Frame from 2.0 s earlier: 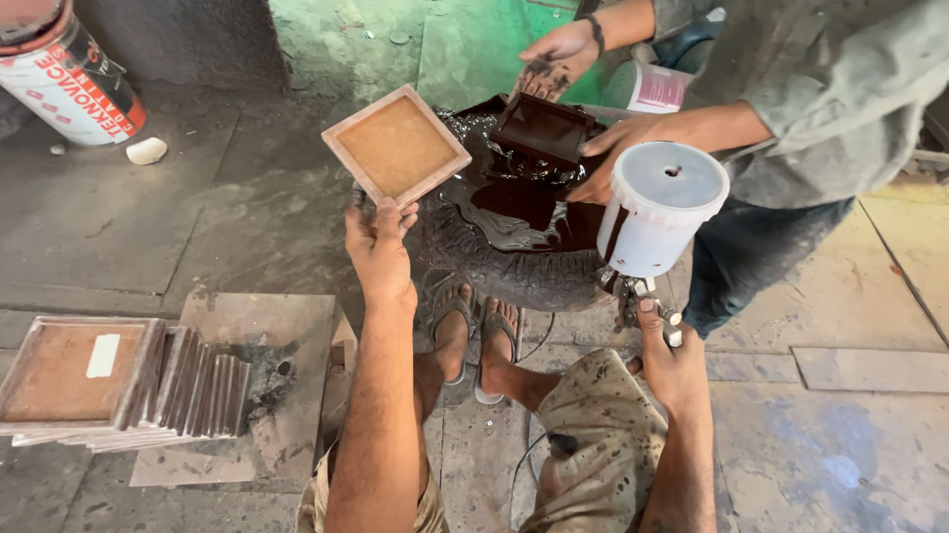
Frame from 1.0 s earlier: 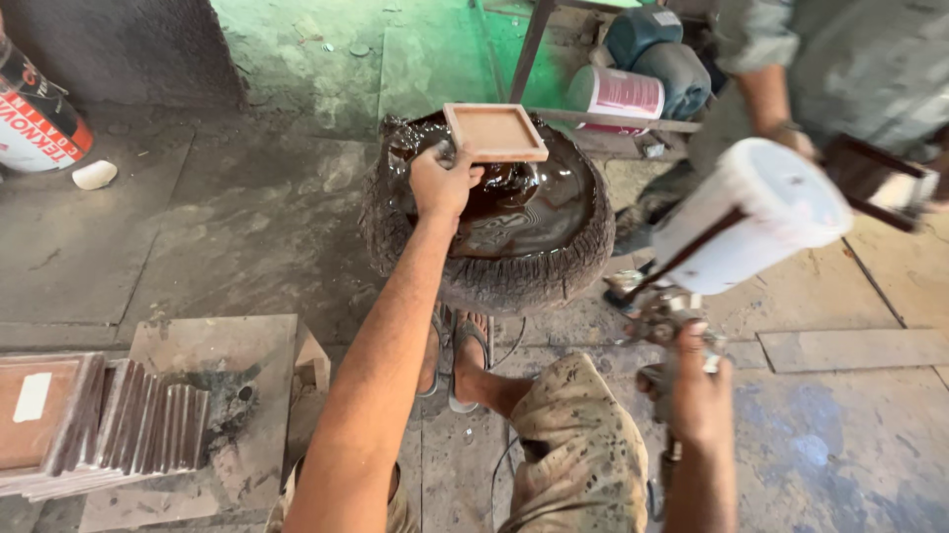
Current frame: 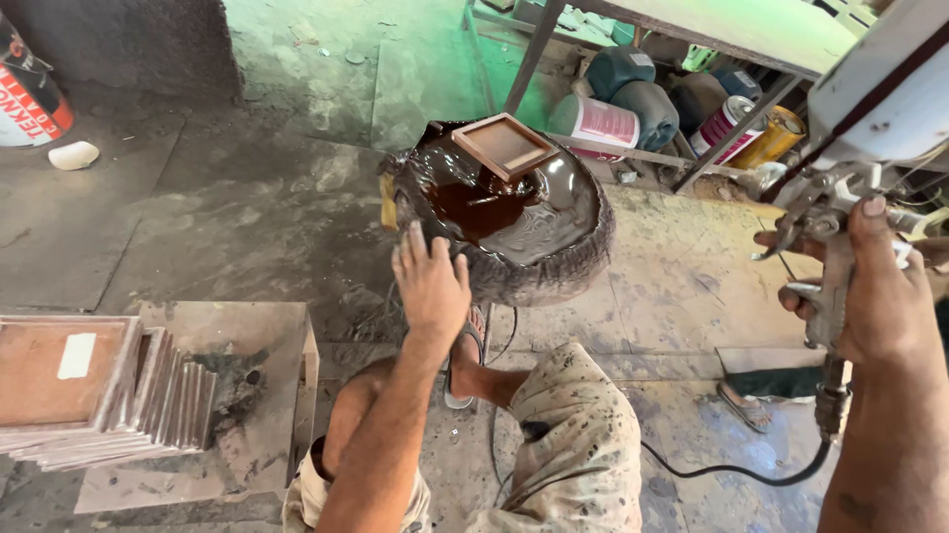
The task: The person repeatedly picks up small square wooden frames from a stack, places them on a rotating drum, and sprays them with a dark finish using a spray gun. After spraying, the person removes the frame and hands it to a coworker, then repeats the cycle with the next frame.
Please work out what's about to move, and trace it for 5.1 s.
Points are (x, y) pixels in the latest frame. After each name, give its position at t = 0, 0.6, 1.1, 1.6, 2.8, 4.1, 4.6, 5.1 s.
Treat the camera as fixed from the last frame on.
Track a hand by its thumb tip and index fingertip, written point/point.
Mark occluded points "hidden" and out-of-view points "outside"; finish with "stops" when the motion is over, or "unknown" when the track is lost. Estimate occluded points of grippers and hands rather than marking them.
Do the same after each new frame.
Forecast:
spray gun with white cup: (853, 170) (779, 149) (902, 251) outside (905, 273) (934, 251) (800, 204) (615, 258)
paint-coated rotating drum: (501, 212) (499, 219) (496, 231) (514, 244) (526, 224) (515, 205) (512, 206) (524, 203)
square wooden frame: (504, 145) (501, 160) (511, 182) (535, 196) (573, 184) (551, 149) (543, 145) (539, 136)
left hand: (462, 256)/(442, 244) (533, 325)/(513, 282) (571, 330)/(564, 297) (403, 229)/(400, 199) (518, 314)/(529, 283) (523, 317)/(550, 274) (544, 321)/(554, 278) (467, 265)/(458, 235)
right hand: (872, 203)/(814, 198) (798, 184)/(746, 187) (925, 293)/(858, 279) outside/(917, 362) (934, 307)/(850, 301) outside/(882, 281) (814, 239)/(757, 241) (619, 304)/(613, 328)

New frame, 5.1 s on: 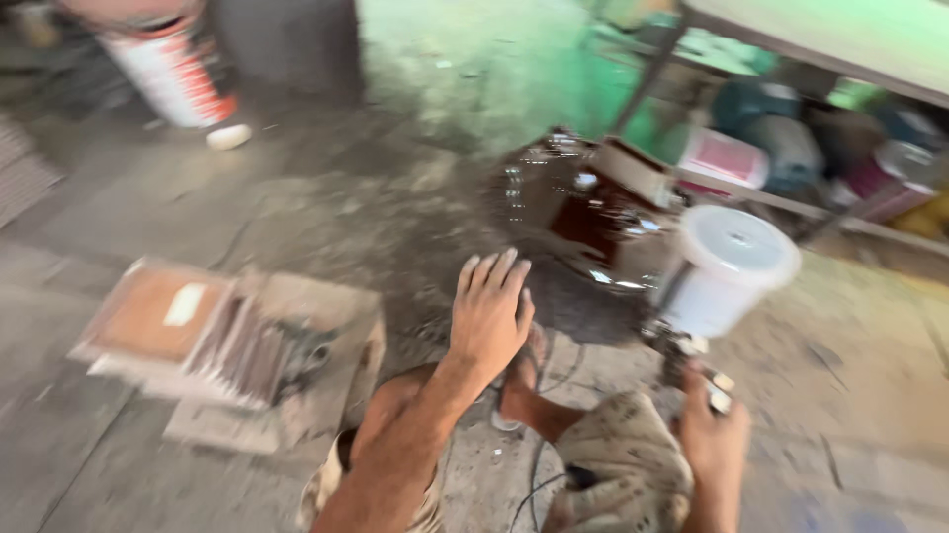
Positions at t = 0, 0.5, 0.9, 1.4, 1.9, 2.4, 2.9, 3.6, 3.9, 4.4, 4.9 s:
spray gun with white cup: (701, 314) (722, 306) (731, 320) (696, 329) (701, 329) (701, 337) (700, 336) (944, 397) outside outside outside
square wooden frame: (156, 314) (170, 307) (249, 240) (479, 172) (469, 172) (475, 181) (538, 161) (630, 165) (626, 164) (605, 161) (593, 167)
left hand: (525, 292)/(523, 259) (236, 330)/(211, 301) (253, 277)/(222, 267) (452, 200)/(442, 200) (468, 227)/(441, 203) (464, 231)/(439, 210) (507, 198)/(500, 183) (542, 192)/(525, 176) (521, 233)/(506, 206) (510, 248)/(497, 222) (530, 269)/(508, 250)
right hand: (697, 368)/(685, 393) (715, 345)/(705, 359) (718, 365)/(702, 400) (697, 375)/(690, 414) (698, 375)/(689, 412) (697, 381)/(686, 416) (700, 381)/(687, 416) (948, 444)/(860, 418) outside outside outside/(897, 241)

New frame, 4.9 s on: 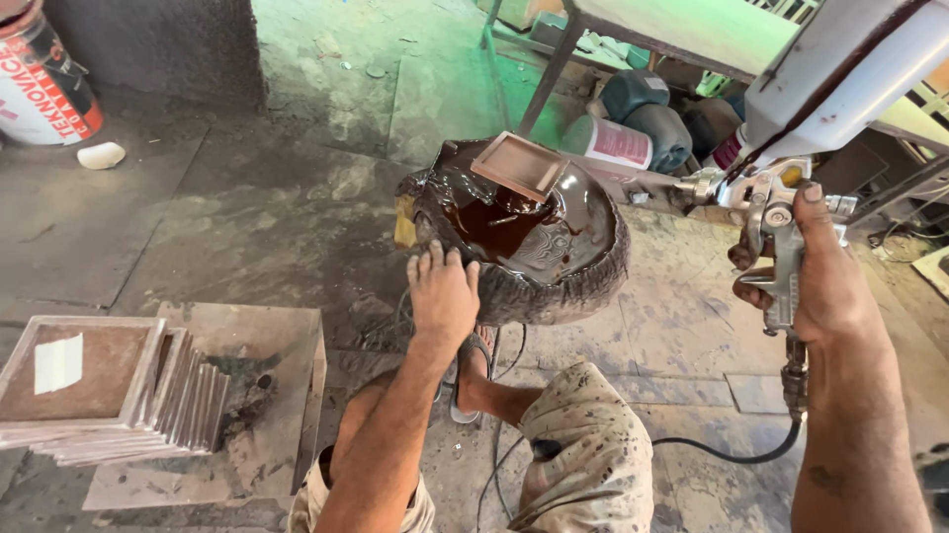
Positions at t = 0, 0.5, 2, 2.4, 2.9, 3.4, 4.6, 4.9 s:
spray gun with white cup: (786, 163) (766, 159) (931, 426) (908, 336) (901, 277) (945, 322) (789, 260) (625, 274)
paint-coated rotating drum: (515, 230) (512, 237) (533, 263) (539, 258) (534, 240) (530, 231) stops
square wooden frame: (519, 166) (519, 178) (571, 219) (581, 217) (591, 204) (589, 191) (578, 177) (579, 167)
left hand: (475, 264)/(452, 249) (524, 322)/(493, 288) (470, 292)/(462, 260) (510, 314)/(490, 282) (570, 353)/(558, 312) (561, 356)/(569, 310) (554, 326)/(549, 289) (496, 285)/(480, 253)
right hand: (815, 185)/(755, 208) (792, 183)/(737, 204) outside/(877, 444) (930, 375)/(855, 365) (914, 312)/(845, 309) outside/(889, 350) (791, 290)/(744, 299) (636, 317)/(625, 346)

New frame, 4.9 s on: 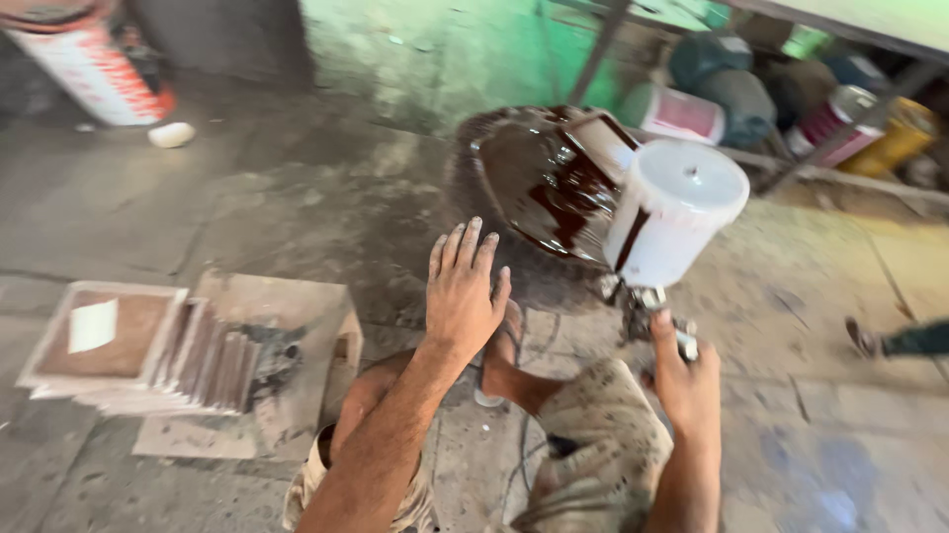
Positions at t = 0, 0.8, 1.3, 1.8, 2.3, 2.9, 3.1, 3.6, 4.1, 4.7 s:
spray gun with white cup: (655, 264) (649, 270) (638, 278) (635, 280) (691, 303) (887, 382) outside outside (925, 153) (876, 97)
square wooden frame: (107, 335) (126, 319) (359, 123) (481, 127) (497, 139) (617, 144) (614, 146) (611, 142) (596, 133) (561, 127)
left hand: (505, 269)/(489, 234) (194, 336)/(157, 303) (302, 122)/(285, 136) (453, 173)/(448, 158) (471, 181)/(463, 161) (595, 161)/(568, 128) (568, 167)/(539, 136) (485, 220)/(473, 193) (510, 236)/(491, 224) (537, 257)/(507, 217)
right hand: (664, 314)/(650, 345) (652, 317)/(650, 342) (642, 322)/(641, 367) (643, 324)/(640, 363) (694, 352)/(675, 367) (890, 434)/(826, 430) outside/(914, 373) outside/(928, 307) outside/(869, 202) (892, 121)/(832, 152)

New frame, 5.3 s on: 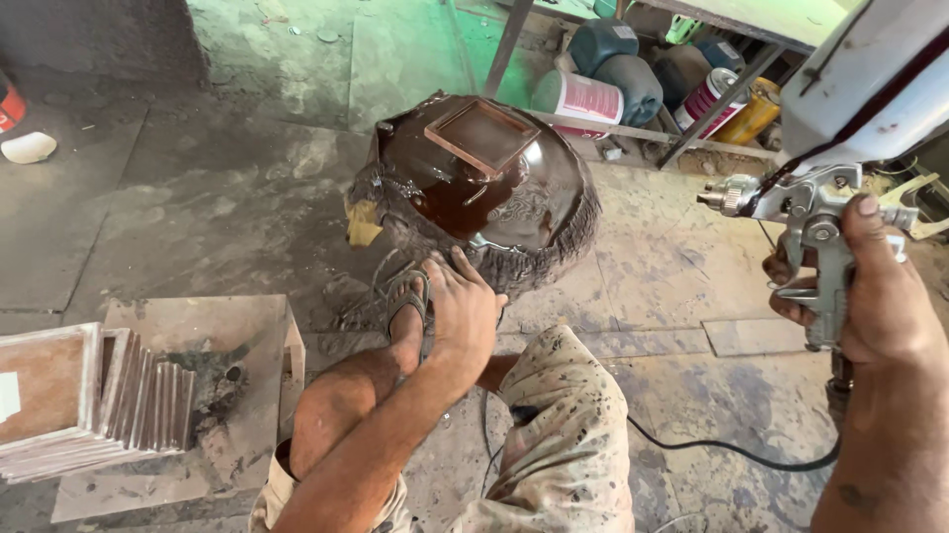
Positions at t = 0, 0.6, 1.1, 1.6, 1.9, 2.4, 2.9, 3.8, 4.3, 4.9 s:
spray gun with white cup: (827, 170) (851, 273) (863, 236) (839, 214) (856, 224) (895, 301) (749, 249) (626, 246) (630, 250) (650, 260)
paint-coated rotating drum: (474, 197) (484, 207) (491, 220) (500, 213) (505, 212) (508, 202) stops
square wooden frame: (482, 135) (503, 158) (523, 171) (553, 168) (563, 165) (578, 158) (584, 167) (568, 147) stops
square wooden frame: (33, 388) (33, 388) (33, 388) (33, 388) (33, 388) (33, 388) (33, 388) (16, 389) (241, 201) (346, 161)
left hand: (500, 295)/(454, 247) (497, 269)/(491, 260) (393, 235)/(381, 189) (434, 261)/(425, 230) (466, 286)/(453, 250) (508, 309)/(503, 276) (495, 284)/(495, 254) (99, 375)/(65, 366) (200, 215)/(171, 218) (316, 200)/(316, 201)
right hand: (866, 193)/(790, 218) (877, 305)/(803, 311) (889, 271)/(816, 267) (854, 251)/(786, 243) (872, 257)/(809, 253) (923, 333)/(841, 331) (755, 278)/(712, 286) (621, 287)/(604, 309) (625, 288)/(606, 314) (638, 298)/(617, 319)

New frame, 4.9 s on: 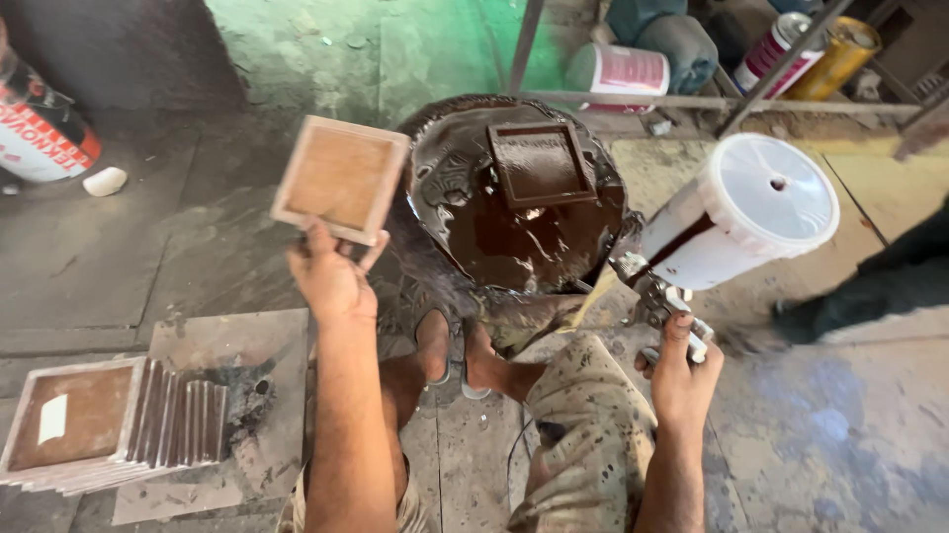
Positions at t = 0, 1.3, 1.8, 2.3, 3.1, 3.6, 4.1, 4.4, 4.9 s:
spray gun with white cup: (697, 266) (696, 269) (701, 272) (751, 301) (908, 337) (842, 247) (935, 239) outside outside
paint-coated rotating drum: (512, 212) (512, 212) (512, 212) (512, 212) (476, 236) (470, 245) (491, 228) (495, 220) (500, 207)
square wooden frame: (341, 178) (325, 162) (370, 157) (504, 162) (511, 162) (514, 168) (536, 159) (542, 155) (539, 145)
left hand: (312, 222)/(318, 220) (349, 217)/(305, 206) (368, 210)/(358, 193) (453, 176)/(444, 175) (386, 207)/(380, 207) (439, 261)/(410, 260) (513, 300)/(482, 296) (475, 290)/(442, 243) (547, 319)/(511, 271)
right hand: (681, 314)/(658, 336) (681, 318)/(656, 336) (686, 324)/(660, 335) (749, 342)/(722, 363) (934, 374)/(845, 358) (879, 279)/(787, 274) (947, 280)/(870, 280) outside/(905, 338) outside/(913, 300)

